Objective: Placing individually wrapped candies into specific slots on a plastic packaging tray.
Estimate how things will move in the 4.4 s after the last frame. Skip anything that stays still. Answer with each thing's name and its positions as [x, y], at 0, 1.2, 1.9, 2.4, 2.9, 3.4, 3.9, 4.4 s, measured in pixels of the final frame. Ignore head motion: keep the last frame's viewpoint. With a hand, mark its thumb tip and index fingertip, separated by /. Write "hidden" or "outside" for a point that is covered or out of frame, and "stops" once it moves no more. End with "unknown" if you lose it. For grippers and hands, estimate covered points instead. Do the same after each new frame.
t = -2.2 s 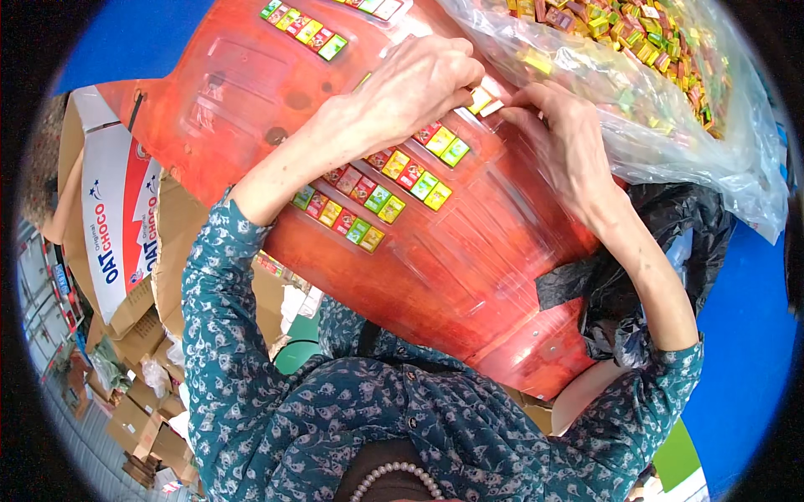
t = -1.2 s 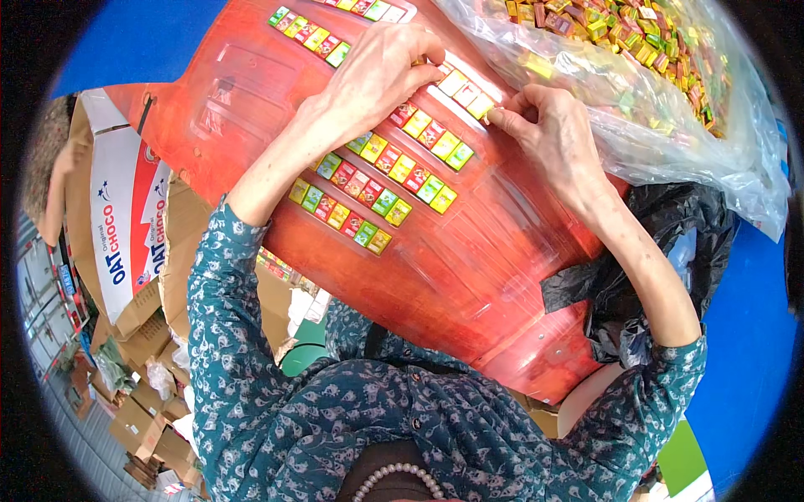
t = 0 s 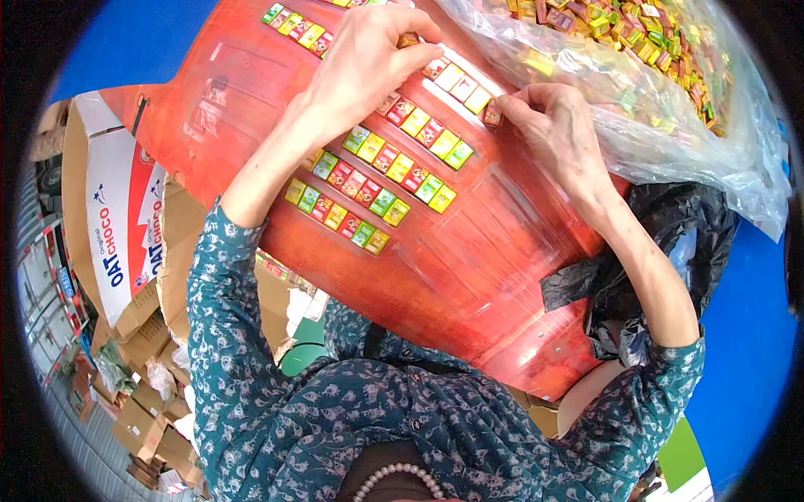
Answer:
handful of wrapped candies: [408, 41] [411, 14] hidden hidden [386, 29] [404, 35] [399, 24] [349, 29]
green wrapped candy: hidden hidden hidden [525, 128] [485, 122] stops
left hand: [444, 49]/[436, 41] outside outside outside [409, 51]/[404, 46] [416, 54]/[415, 31] [423, 37]/[413, 32] outside/[396, 3]
right hand: [507, 100]/[515, 111] outside outside [541, 124]/[540, 123] [497, 115]/[504, 108] [502, 112]/[507, 105] [492, 93]/[495, 86] [436, 65]/[439, 54]

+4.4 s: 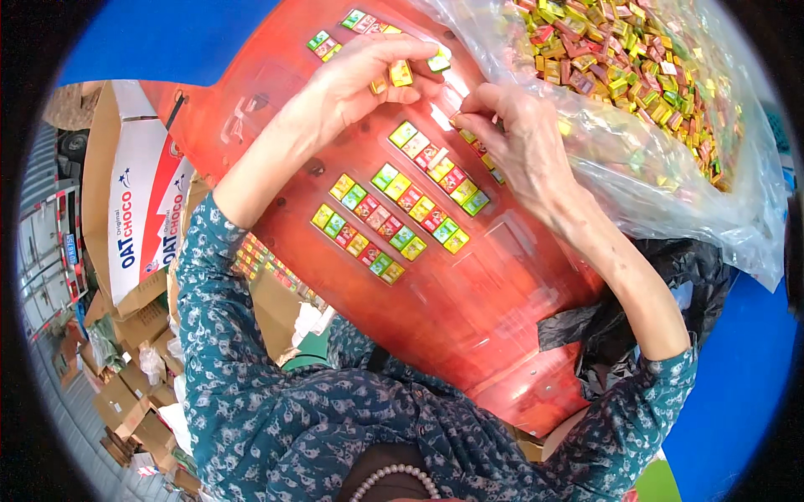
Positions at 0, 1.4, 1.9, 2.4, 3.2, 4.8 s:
handful of wrapped candies: [396, 77] [364, 116] hidden hidden [392, 106] [419, 89]
left hand: [431, 47]/[438, 57] [400, 81]/[413, 97] [439, 101]/[449, 97] [438, 106]/[439, 101] [419, 82]/[418, 99] [430, 103]/[433, 89]
right hand: [467, 122]/[471, 112] [447, 89]/[449, 87] [472, 106]/[478, 98] [483, 105]/[486, 101] [442, 88]/[433, 87] [504, 146]/[502, 134]

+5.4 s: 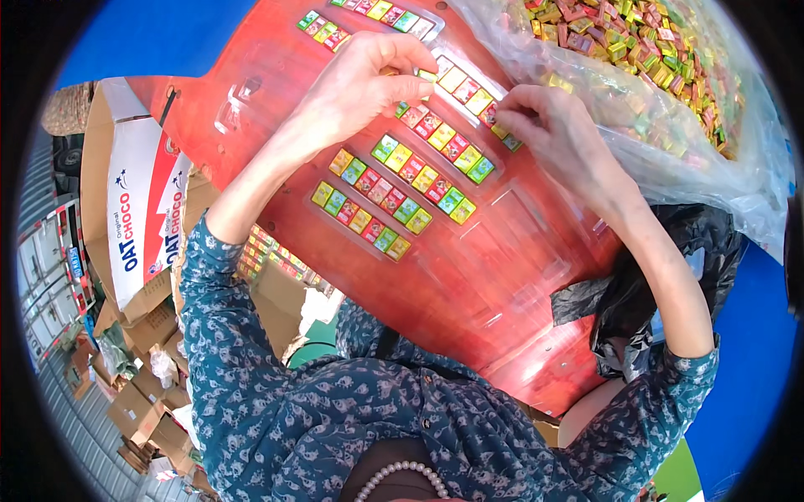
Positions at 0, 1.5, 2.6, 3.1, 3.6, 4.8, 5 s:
green wrapped candy: hidden [348, 308] [263, 70] [261, 86] [258, 81] [264, 59] [264, 59]
green wrapped candy: hidden [474, 293] [296, 85] [291, 99] [293, 97] [311, 8] [311, 8]
left hand: [432, 87]/[434, 72] [344, 312]/[348, 302] [251, 70]/[254, 61] [252, 86]/[253, 74] [248, 80]/[248, 71] outside outside
right hand: [509, 125]/[504, 109] [470, 300]/[465, 285] [283, 85]/[285, 77] [276, 103]/[280, 94] [284, 98]/[283, 91] outside outside

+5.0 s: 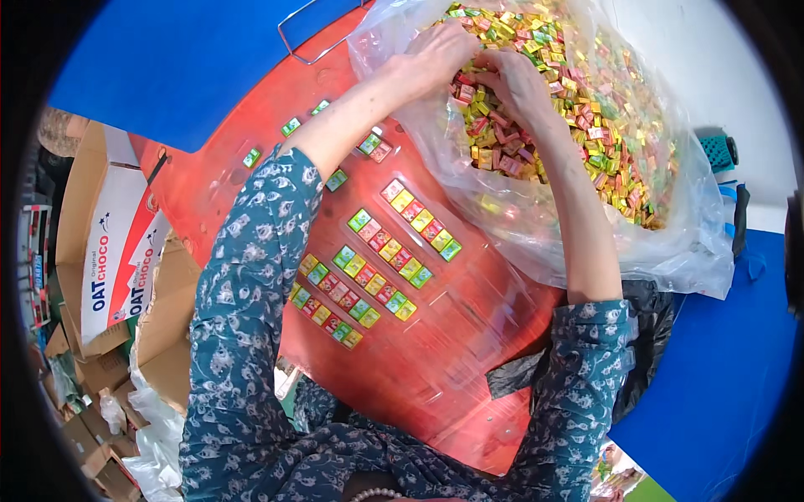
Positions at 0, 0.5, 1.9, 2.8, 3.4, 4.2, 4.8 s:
handful of yellow and red candies: hidden hidden hidden [393, 59] [240, 162] [236, 175] [222, 187]
left hand: [450, 60]/[464, 55] [444, 54]/[452, 48] [462, 75]/[461, 67] [397, 25]/[421, 37] [266, 139]/[273, 143] [247, 177]/[245, 174] [232, 189]/[232, 179]
right hand: [478, 76]/[477, 61] [510, 49]/[504, 48] [479, 89]/[481, 79] [459, 103]/[469, 96] [269, 157]/[276, 135] [272, 198]/[254, 191] [277, 209]/[264, 199]

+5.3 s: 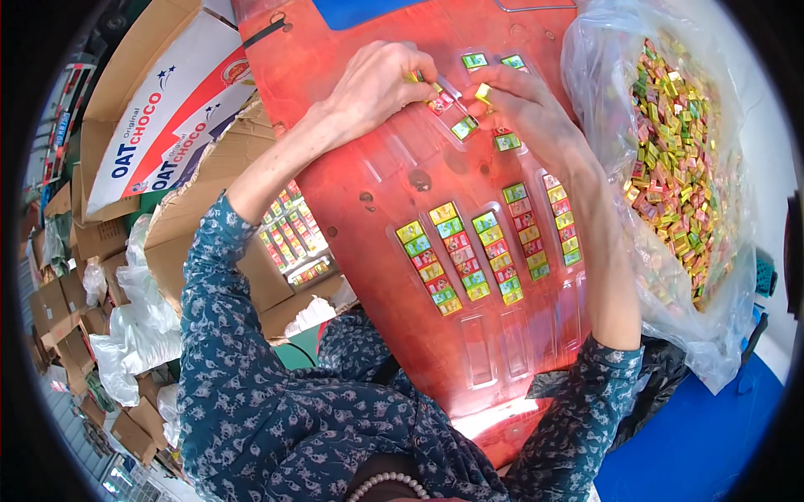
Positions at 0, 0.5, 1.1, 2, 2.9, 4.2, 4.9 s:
handful of yellow and red candies: [413, 78] [418, 80] [401, 68] [393, 68] [401, 59] [393, 54] [406, 54]
yellow wrapped candy: [484, 93] [455, 117] stops
red wrapped candy: hidden hidden [416, 62] [418, 66] [426, 87] stops
left hand: [429, 89]/[424, 76] [431, 93]/[424, 80] [430, 34]/[438, 60] [424, 32]/[434, 50] [413, 72]/[409, 58] [408, 69]/[401, 57] [420, 68]/[412, 57]
right hand: [485, 89]/[471, 86] [461, 106]/[464, 101] [479, 88]/[469, 73] [441, 69]/[440, 57] [447, 85]/[440, 81] [631, 74]/[630, 63] [702, 105]/[695, 104]

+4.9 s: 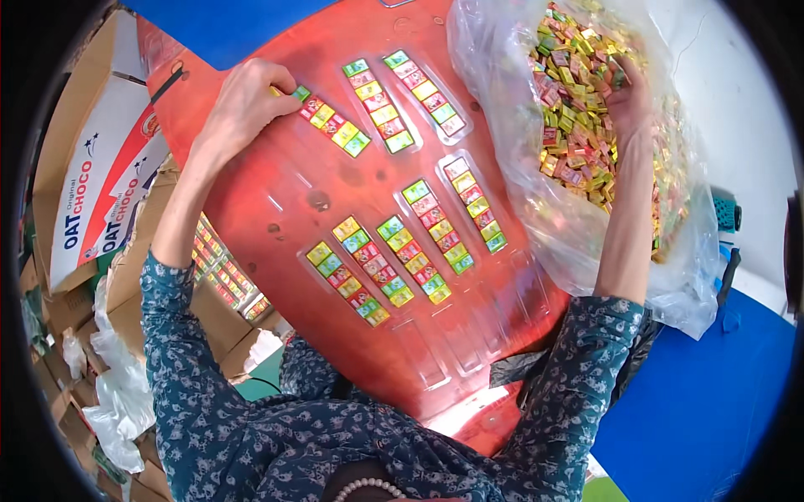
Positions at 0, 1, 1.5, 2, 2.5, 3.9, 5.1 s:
handful of yellow and red candies: [276, 90] [275, 102] [273, 109] [257, 109] [246, 108] hidden [239, 152]
yellow wrapped candy: hidden hidden [360, 79] [308, 91] [277, 107] [281, 105] [272, 111]
green wrapped candy: hidden hidden [403, 79] [336, 81] hidden [339, 80] [286, 184]
left hand: [291, 101]/[285, 91] [285, 111]/[278, 101] [285, 118]/[277, 110] [270, 120]/[271, 112] [258, 116]/[258, 109] [277, 100]/[276, 103] [261, 159]/[264, 140]
right hand: [622, 55]/[614, 56] [570, 69]/[581, 63] [375, 89]/[374, 66] [319, 92]/[313, 77] [290, 100]/[274, 93] [323, 60]/[322, 65] [288, 173]/[292, 162]

